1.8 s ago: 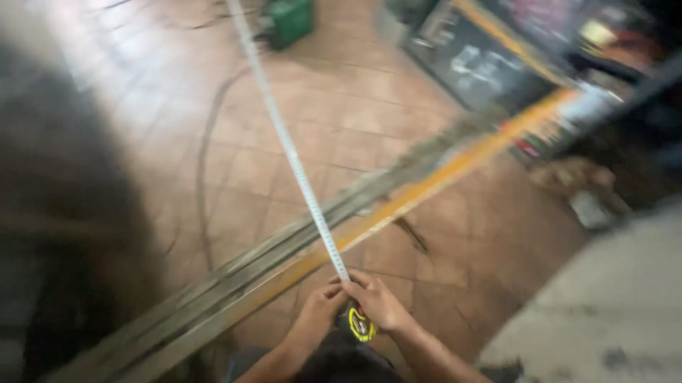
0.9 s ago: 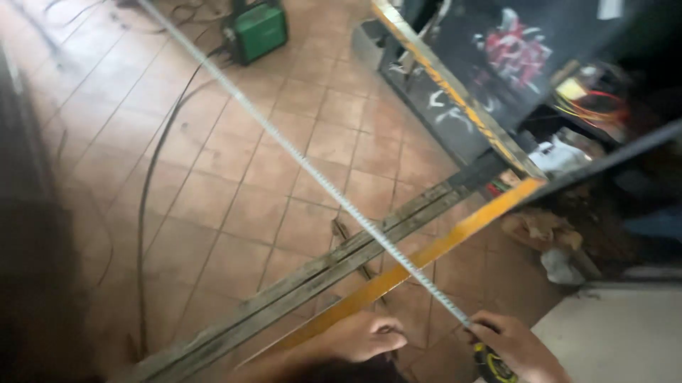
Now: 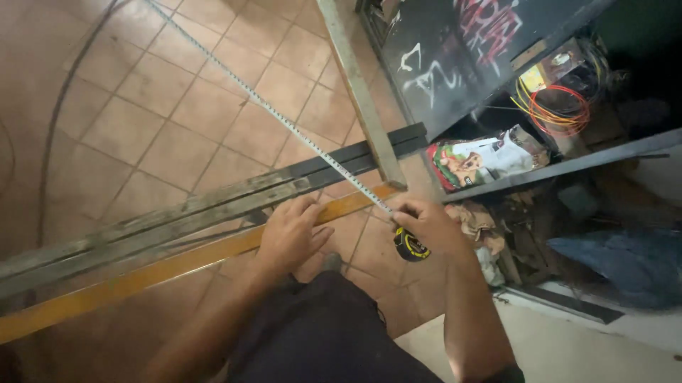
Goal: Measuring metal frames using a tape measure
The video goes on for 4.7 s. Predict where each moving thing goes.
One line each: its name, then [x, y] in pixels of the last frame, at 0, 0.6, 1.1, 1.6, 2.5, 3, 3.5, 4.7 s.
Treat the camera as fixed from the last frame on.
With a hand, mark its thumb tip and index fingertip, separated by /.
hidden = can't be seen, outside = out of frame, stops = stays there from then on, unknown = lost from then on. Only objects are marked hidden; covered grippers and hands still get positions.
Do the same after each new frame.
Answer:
black and yellow tape measure: [410, 244] [433, 220] stops
left hand: [332, 229]/[327, 204] [366, 213]/[351, 193] [358, 222]/[350, 193] [361, 219]/[351, 190] [367, 219]/[356, 194] [368, 216]/[352, 197] [374, 211]/[351, 196] [369, 213]/[350, 192]
right hand: [394, 215]/[392, 219] [416, 198]/[414, 202] [420, 189]/[418, 192] [424, 191]/[420, 196] [424, 194]/[420, 201] [422, 191]/[420, 201] stops

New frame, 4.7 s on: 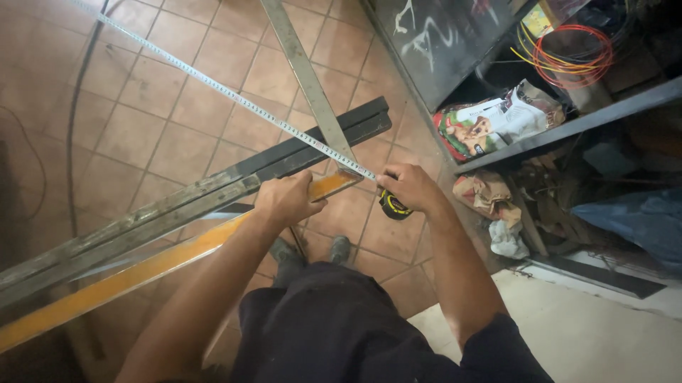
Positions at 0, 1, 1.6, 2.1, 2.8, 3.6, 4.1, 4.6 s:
black and yellow tape measure: [394, 204] [394, 204] [370, 244] [225, 283] outside outside outside outside
rectangular metal frame with orange paint: [80, 301] [80, 301] [80, 301] [80, 301] [80, 301] [80, 301] [80, 301] outside
left hand: [328, 207]/[308, 186] [326, 205]/[312, 181] [323, 217]/[315, 208] [146, 313]/[152, 296] outside outside outside outside
right hand: [376, 179]/[378, 187] [373, 177]/[380, 185] [345, 215]/[342, 217] [199, 267]/[198, 283] outside outside outside outside

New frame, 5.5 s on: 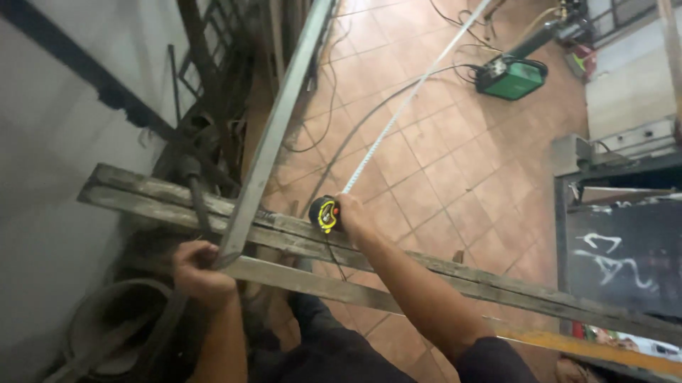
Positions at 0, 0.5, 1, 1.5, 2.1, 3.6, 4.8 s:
black and yellow tape measure: [326, 214] [326, 213] [326, 221] [324, 219] [349, 218] [315, 287] [244, 309]
rectangular metal frame with orange paint: [490, 326] [497, 319] [494, 329] [498, 320] [493, 332] [469, 317] [469, 317]
left hand: [176, 267]/[209, 248] [197, 242]/[220, 231] [196, 245]/[221, 241] [221, 257]/[241, 253] [222, 253]/[240, 251] [326, 262]/[331, 268] [257, 278]/[252, 290]
right hand: [337, 195]/[336, 205] [327, 199]/[328, 208] [335, 199]/[332, 207] [336, 202]/[334, 212] [354, 196]/[342, 205] [436, 233]/[441, 210] [341, 301]/[335, 291]

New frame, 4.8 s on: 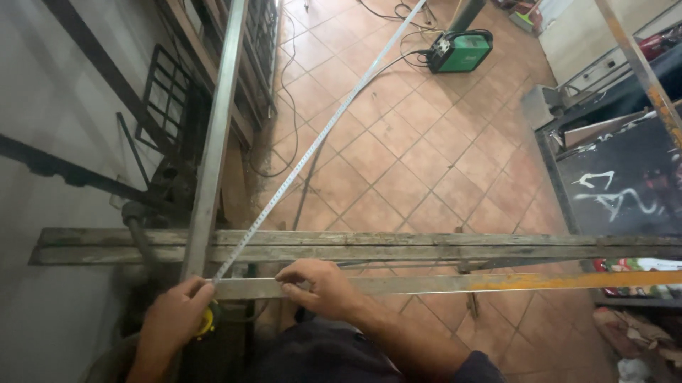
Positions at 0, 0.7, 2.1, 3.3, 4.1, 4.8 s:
black and yellow tape measure: [204, 319] [178, 331] hidden hidden hidden [254, 302]
left hand: [209, 287]/[210, 301] [180, 296]/[184, 303] [171, 301]/[170, 315] [170, 299]/[168, 312] [174, 299]/[171, 311] [270, 266]/[275, 263]
right hand: [283, 286]/[278, 280] [265, 304]/[260, 269] [248, 295]/[247, 269] [245, 295]/[247, 268] [241, 297]/[243, 265] [274, 262]/[260, 262]

